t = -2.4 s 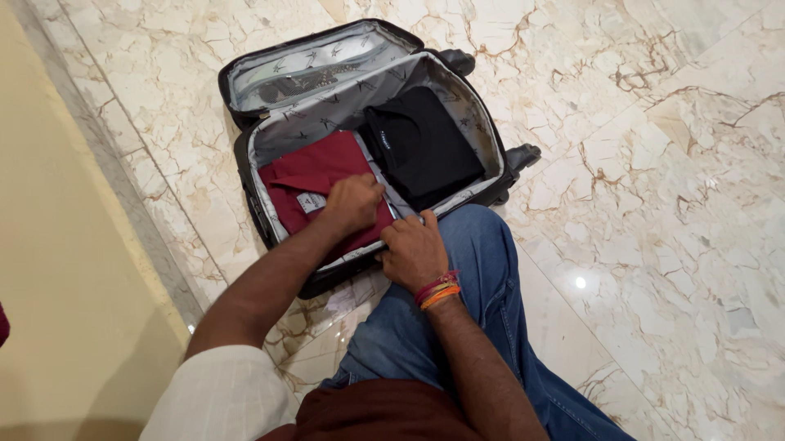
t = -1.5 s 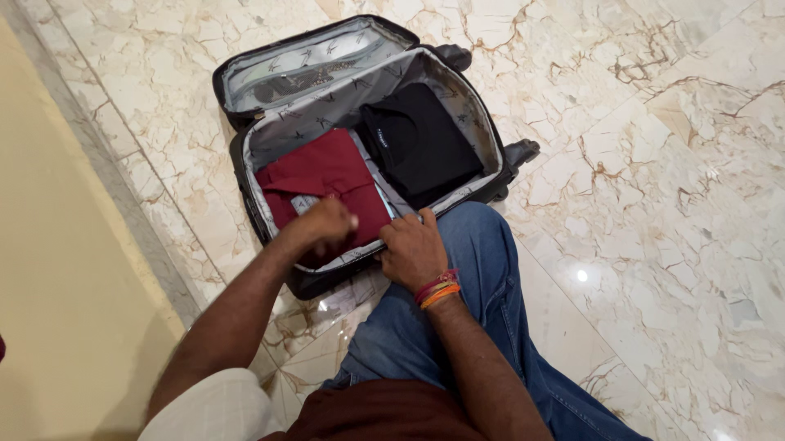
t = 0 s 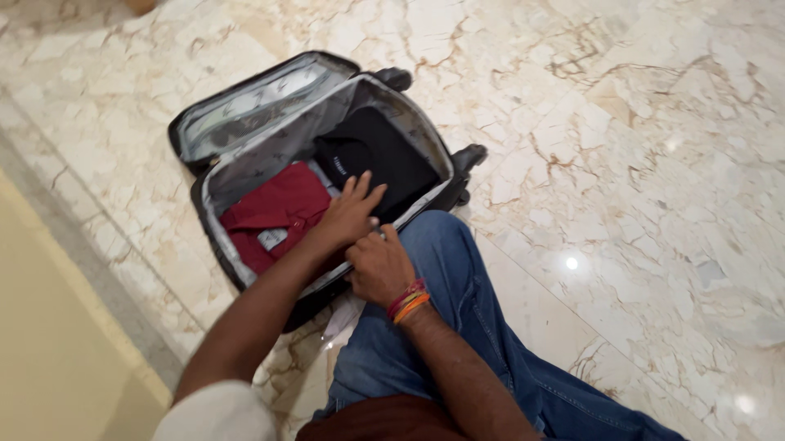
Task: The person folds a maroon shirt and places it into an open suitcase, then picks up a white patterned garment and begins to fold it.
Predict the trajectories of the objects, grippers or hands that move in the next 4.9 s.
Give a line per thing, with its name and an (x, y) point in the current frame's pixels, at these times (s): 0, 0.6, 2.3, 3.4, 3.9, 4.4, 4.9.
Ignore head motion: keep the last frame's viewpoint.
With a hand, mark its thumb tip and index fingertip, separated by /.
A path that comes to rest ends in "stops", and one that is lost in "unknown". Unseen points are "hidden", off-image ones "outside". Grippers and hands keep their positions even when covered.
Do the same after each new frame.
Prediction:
white patterned shirt with navy trim: hidden hidden outside (533, 286) (530, 274) (529, 284) (531, 291)
left hand: (375, 221)/(382, 184) (377, 247)/(359, 250) (506, 231)/(495, 213) (542, 255)/(538, 246) (508, 257)/(523, 230) (485, 291)/(474, 287) (542, 255)/(554, 234)
right hand: (350, 271)/(352, 263) (427, 353)/(431, 351) outside (548, 324)/(556, 320) (538, 323)/(547, 317) (535, 325)/(541, 321) (526, 329)/(532, 324)

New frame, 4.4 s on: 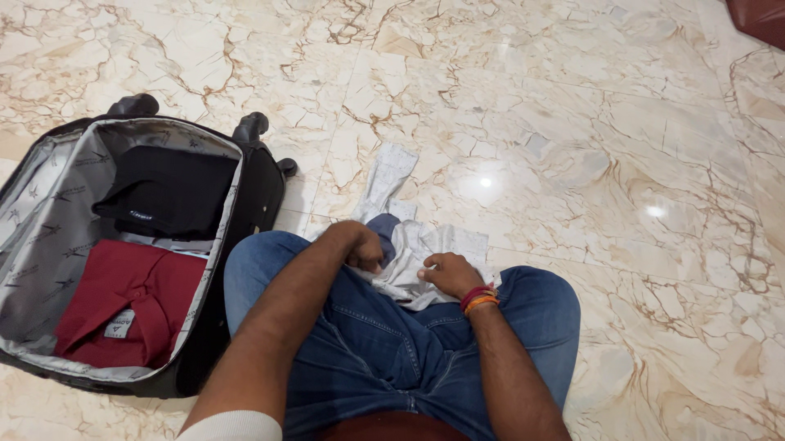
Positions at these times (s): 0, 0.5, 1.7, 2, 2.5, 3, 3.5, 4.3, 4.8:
white patterned shirt with navy trim: (402, 243) (405, 248) (416, 219) (418, 219) (415, 221) stops
left hand: (374, 271)/(364, 273) (397, 213)/(397, 189) (429, 235)/(430, 220) (417, 241)/(417, 227) (426, 236)/(412, 200) (419, 232)/(420, 229) (429, 249)/(427, 231) (422, 248)/(420, 240) (420, 241)/(420, 235)
right hand: (420, 275)/(426, 267) (415, 283)/(422, 274) (430, 246)/(450, 213) (462, 231)/(454, 226) (439, 246)/(431, 237) (434, 246)/(440, 234) (433, 243)/(430, 239) (433, 246)/(435, 244) (433, 248)/(430, 252)

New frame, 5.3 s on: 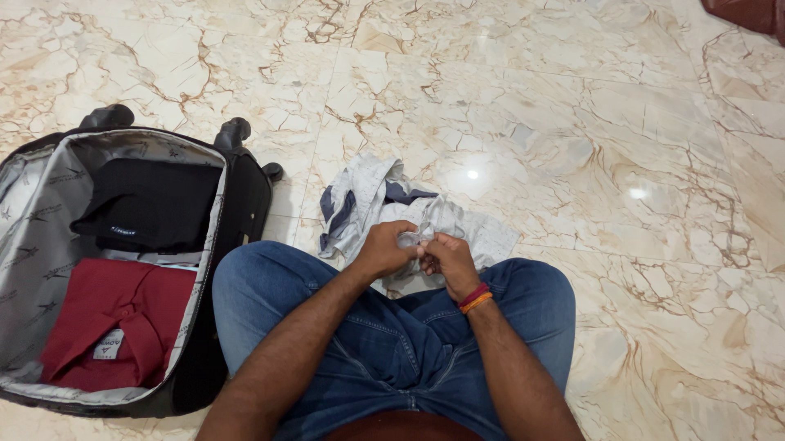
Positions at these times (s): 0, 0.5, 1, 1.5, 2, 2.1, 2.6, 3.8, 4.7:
white patterned shirt with navy trim: (405, 218) (404, 220) (406, 228) (411, 224) (405, 227) (405, 228) (406, 225) (415, 227) (420, 224)
left hand: (419, 251)/(414, 231) (411, 238)/(416, 233) (391, 217)/(393, 214) (413, 237)/(395, 238) (363, 206)/(362, 197) (365, 204)/(363, 195) (373, 197)/(365, 193) (380, 203)/(376, 188) (406, 227)/(403, 215)
right hand: (426, 242)/(423, 251) (431, 239)/(427, 246) (435, 238)/(428, 233) (385, 272)/(385, 283) (443, 241)/(441, 238) (424, 255)/(424, 249) (405, 271)/(416, 265) (395, 290)/(387, 277) (387, 287)/(391, 277)

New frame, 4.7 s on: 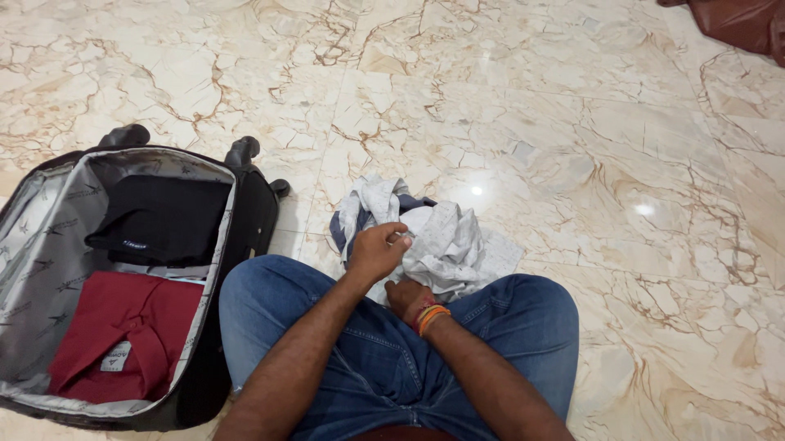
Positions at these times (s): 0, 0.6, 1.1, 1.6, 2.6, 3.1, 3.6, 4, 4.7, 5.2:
left hand: (407, 241)/(403, 229) (414, 240)/(416, 234) (408, 239)/(412, 236) (416, 245)/(399, 223) (411, 242)/(411, 238) (408, 240)/(406, 242) (408, 237)/(405, 241) (415, 245)/(412, 259) stops
right hand: (389, 301)/(392, 290) (434, 264)/(422, 255) (456, 233)/(435, 233) (439, 243)/(426, 238) (423, 250)/(418, 241) stops

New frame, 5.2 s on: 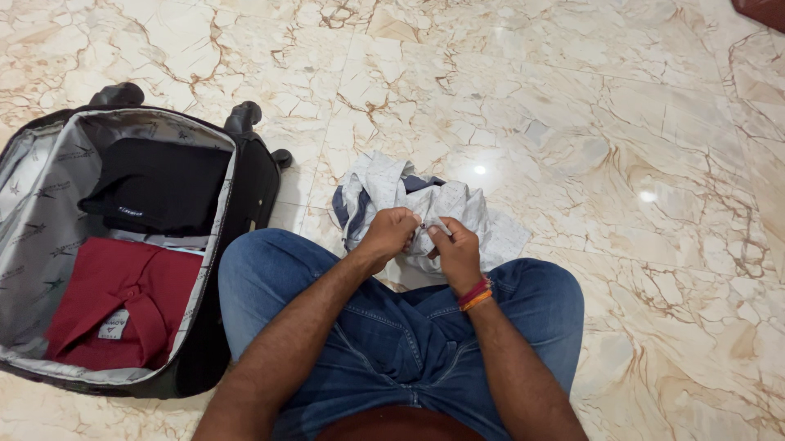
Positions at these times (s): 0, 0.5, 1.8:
white patterned shirt with navy trim: (423, 214) (422, 215) (405, 220)
left hand: (420, 219)/(416, 234) (383, 188)/(394, 195) (256, 185)/(248, 165)
right hand: (430, 229)/(425, 225) (461, 215)/(447, 208) (518, 243)/(508, 236)

